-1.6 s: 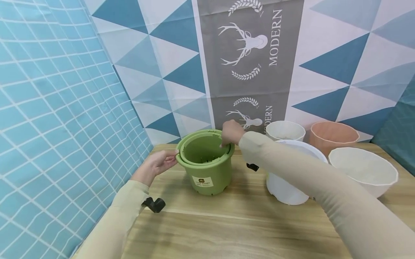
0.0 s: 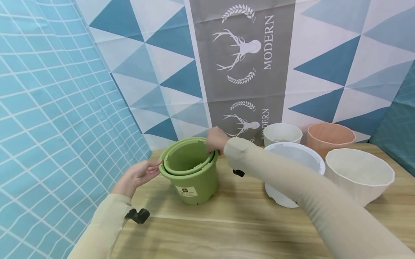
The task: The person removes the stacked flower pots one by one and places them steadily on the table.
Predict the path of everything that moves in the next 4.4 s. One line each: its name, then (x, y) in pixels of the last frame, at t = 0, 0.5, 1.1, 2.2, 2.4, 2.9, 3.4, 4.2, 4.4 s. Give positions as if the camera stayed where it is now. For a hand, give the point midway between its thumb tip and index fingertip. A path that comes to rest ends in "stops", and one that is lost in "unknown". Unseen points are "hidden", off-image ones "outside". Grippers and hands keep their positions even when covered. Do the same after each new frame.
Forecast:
small green flower pot: (189, 158) (191, 156) (190, 154) (193, 150) (193, 149) (193, 150) (194, 148) stops

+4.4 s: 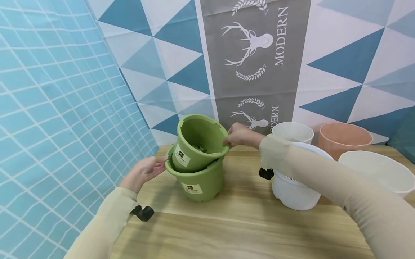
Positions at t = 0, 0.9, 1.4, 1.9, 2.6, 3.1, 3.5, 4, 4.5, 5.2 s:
small green flower pot: (200, 144) (203, 139) (206, 136) (209, 134) (215, 131) (218, 130) (224, 128) (229, 126) (233, 124) (245, 118)
right hand: (220, 145) (226, 142) (228, 139) (231, 139) (237, 138) (239, 134) (245, 132) (249, 131) (253, 130) (264, 124)

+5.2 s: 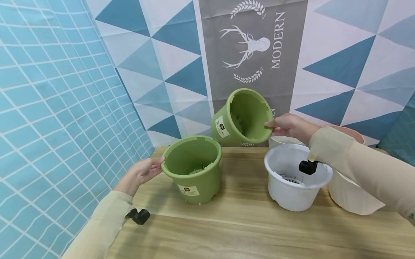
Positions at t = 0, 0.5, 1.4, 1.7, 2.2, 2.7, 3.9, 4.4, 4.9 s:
small green flower pot: (242, 119) (243, 122) (241, 132) (242, 134) (242, 134) (241, 137) (244, 144) stops
right hand: (261, 126) (261, 125) (258, 130) (258, 131) (259, 130) (258, 131) (260, 137) (261, 138) (264, 134)

